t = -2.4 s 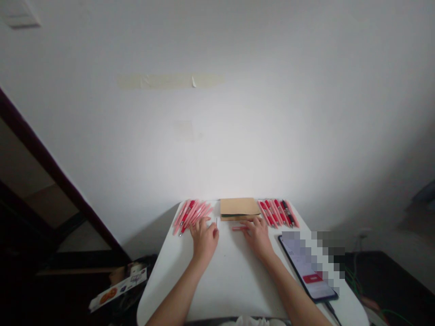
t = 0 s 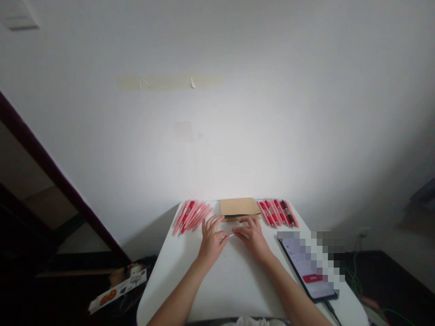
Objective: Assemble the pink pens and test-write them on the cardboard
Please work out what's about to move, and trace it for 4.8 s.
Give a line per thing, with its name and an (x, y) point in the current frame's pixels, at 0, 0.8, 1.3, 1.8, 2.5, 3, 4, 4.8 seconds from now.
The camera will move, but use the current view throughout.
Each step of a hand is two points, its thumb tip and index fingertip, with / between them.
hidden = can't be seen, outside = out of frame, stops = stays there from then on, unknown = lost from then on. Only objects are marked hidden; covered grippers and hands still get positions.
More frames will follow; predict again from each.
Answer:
thin white pen refill: (230, 235) (231, 232) (233, 228) (232, 227) (233, 226) (232, 228) stops
left hand: (228, 236)/(228, 239) (225, 233)/(226, 233) (216, 232)/(217, 229) (216, 231)/(218, 230) (217, 230)/(218, 233) (219, 229)/(221, 230) stops

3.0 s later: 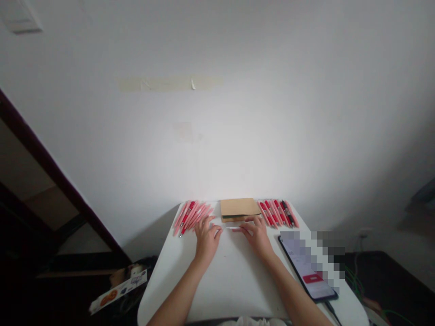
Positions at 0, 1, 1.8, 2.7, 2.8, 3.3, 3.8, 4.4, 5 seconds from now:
left hand: (219, 229)/(221, 230) (218, 228)/(221, 231) (218, 228)/(222, 232) (223, 232)/(224, 233) (222, 232)/(224, 233) (216, 231)/(217, 227) (214, 229)/(210, 231) (215, 227)/(214, 228) (218, 227)/(217, 227)

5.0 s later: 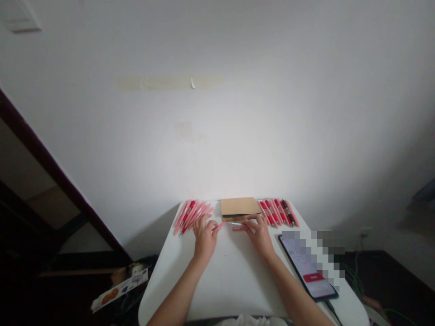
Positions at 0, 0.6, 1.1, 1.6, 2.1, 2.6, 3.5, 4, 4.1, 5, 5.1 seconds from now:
right hand: (245, 224)/(241, 225) (245, 224)/(242, 225) (242, 227)/(239, 227) (238, 230)/(235, 227) (241, 228)/(238, 228) (241, 227)/(238, 222) (242, 227)/(241, 225) (249, 221)/(245, 220) (250, 220)/(246, 220) (243, 225)/(240, 224) (243, 226)/(240, 225)

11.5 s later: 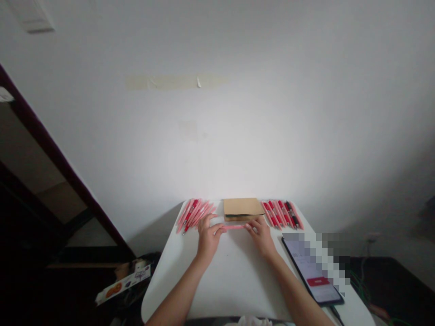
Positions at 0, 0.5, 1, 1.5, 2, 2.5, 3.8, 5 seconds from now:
pink pen barrel: (240, 226) (240, 227) (240, 226) (239, 228) (239, 227) (241, 226) (263, 227) (264, 224)
pink pen tip section: (226, 227) (226, 228) (226, 227) (225, 227) (225, 227) (226, 227) (250, 234) (252, 232)
left hand: (224, 228)/(224, 227) (223, 228)/(224, 227) (223, 227)/(224, 227) (224, 227)/(223, 228) (224, 228)/(224, 226) (224, 228)/(224, 226) (228, 238)/(230, 233) (226, 235)/(228, 229)
right hand: (246, 224)/(245, 229) (245, 224)/(245, 228) (244, 225)/(245, 225) (244, 227)/(244, 228) (244, 225)/(246, 226) (245, 225)/(247, 225) (274, 215)/(268, 225) (273, 215)/(269, 219)

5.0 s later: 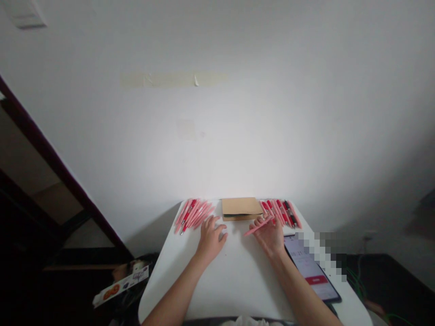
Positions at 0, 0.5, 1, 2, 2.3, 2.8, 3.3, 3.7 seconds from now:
pink pen barrel: (263, 224) (258, 218) (254, 216) (247, 212) stops
pink pen tip section: (251, 232) (247, 221) (244, 218) (238, 213) (236, 214) (237, 214) (239, 213) (241, 214)
brown cardboard pad: (242, 208) (242, 207) (241, 210) (236, 226) stops
left hand: (225, 234)/(227, 229) (229, 220)/(228, 209) (232, 223)/(231, 216) (225, 232)/(230, 226) stops
right hand: (272, 214)/(268, 219) (271, 212)/(264, 210) unknown

